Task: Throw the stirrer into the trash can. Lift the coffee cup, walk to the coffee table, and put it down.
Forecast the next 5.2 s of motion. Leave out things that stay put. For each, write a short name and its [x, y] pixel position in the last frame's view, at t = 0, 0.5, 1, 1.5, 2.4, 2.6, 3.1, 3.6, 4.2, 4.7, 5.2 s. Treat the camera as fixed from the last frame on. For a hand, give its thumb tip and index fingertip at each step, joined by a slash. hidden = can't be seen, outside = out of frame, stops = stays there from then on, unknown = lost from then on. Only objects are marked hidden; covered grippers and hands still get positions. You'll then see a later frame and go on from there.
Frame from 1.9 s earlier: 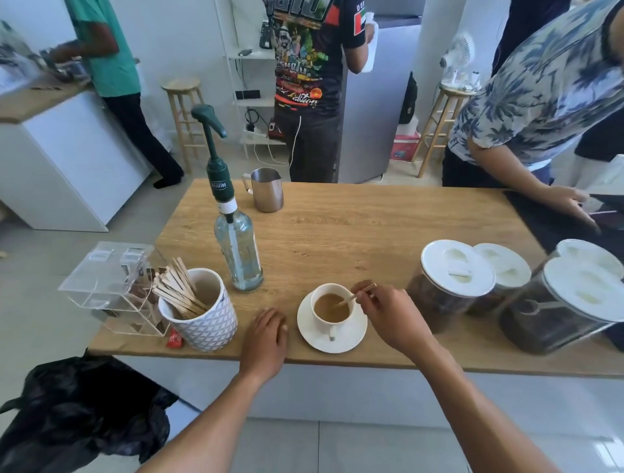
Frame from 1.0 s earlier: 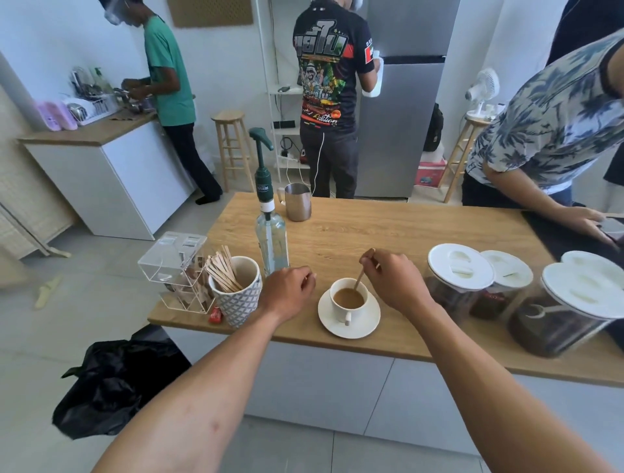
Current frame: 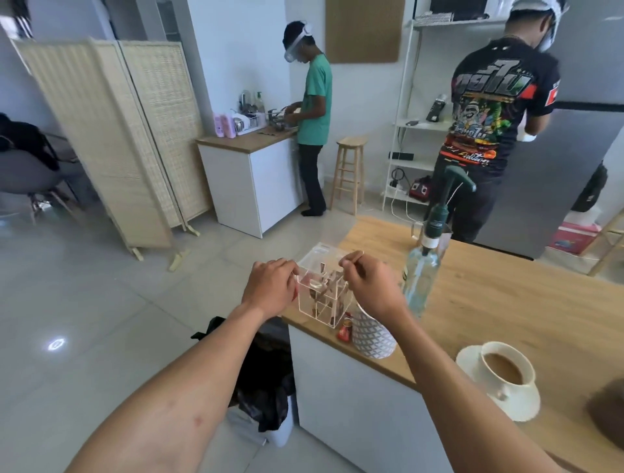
wooden stirrer: [331, 279] [244, 295] [230, 331] hidden hidden hidden hidden hidden hidden hidden hidden
left hand: [289, 273]/[296, 273] [216, 294]/[223, 295] [208, 328]/[214, 330] [202, 333]/[208, 335] [227, 284]/[218, 297] [243, 284]/[233, 297] [326, 296]/[313, 314] [460, 368]/[437, 383] [481, 353]/[462, 366] [461, 325]/[450, 332] [474, 330]/[453, 344]
right hand: [345, 261]/[341, 268] [254, 280]/[251, 287] [235, 319]/[234, 325] [228, 327]/[229, 327] [245, 288]/[249, 305] [259, 285]/[266, 306] [372, 311]/[381, 345] [538, 412]/[564, 468] [573, 403]/[595, 447] [549, 357]/[547, 373] [530, 345]/[515, 374]

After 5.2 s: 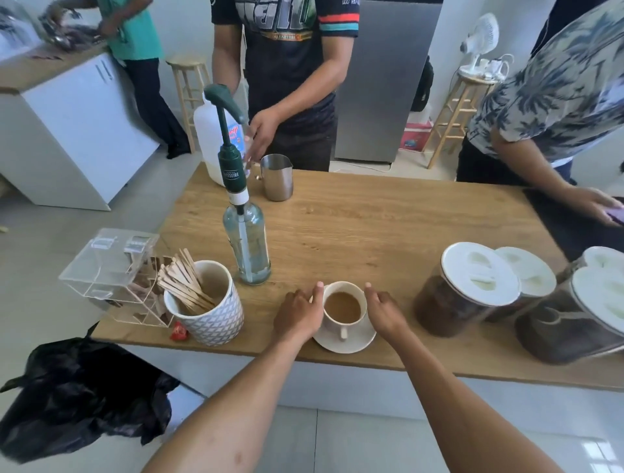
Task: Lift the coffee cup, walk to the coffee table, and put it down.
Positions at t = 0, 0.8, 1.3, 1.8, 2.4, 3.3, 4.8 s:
white coffee cup: [343, 308] [342, 309] [354, 317] [397, 349] [491, 461] outside hidden
white saucer: [343, 333] [344, 333] [352, 342] [388, 372] outside outside hidden
left hand: [317, 281]/[308, 295] [316, 283]/[307, 308] [337, 284]/[324, 313] [389, 313]/[373, 333] [500, 419]/[468, 435] unknown
right hand: [367, 279]/[362, 304] [364, 279]/[372, 299] [377, 288]/[373, 312] [432, 326]/[418, 344] [555, 460]/[517, 465] unknown

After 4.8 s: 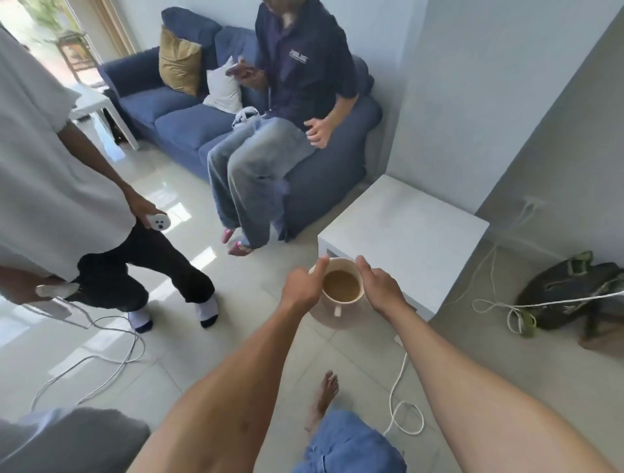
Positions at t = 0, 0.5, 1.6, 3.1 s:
white coffee cup: [340, 286] [385, 218] [420, 193] [410, 225]
white saucer: [340, 308] [383, 233] [418, 196] [411, 223]
left hand: [326, 253]/[322, 282] [379, 186]/[370, 216] [417, 175]/[412, 191] [408, 208]/[400, 220]
right hand: [361, 256]/[354, 278] [404, 191]/[402, 222] [436, 183]/[431, 198] [424, 217]/[426, 228]

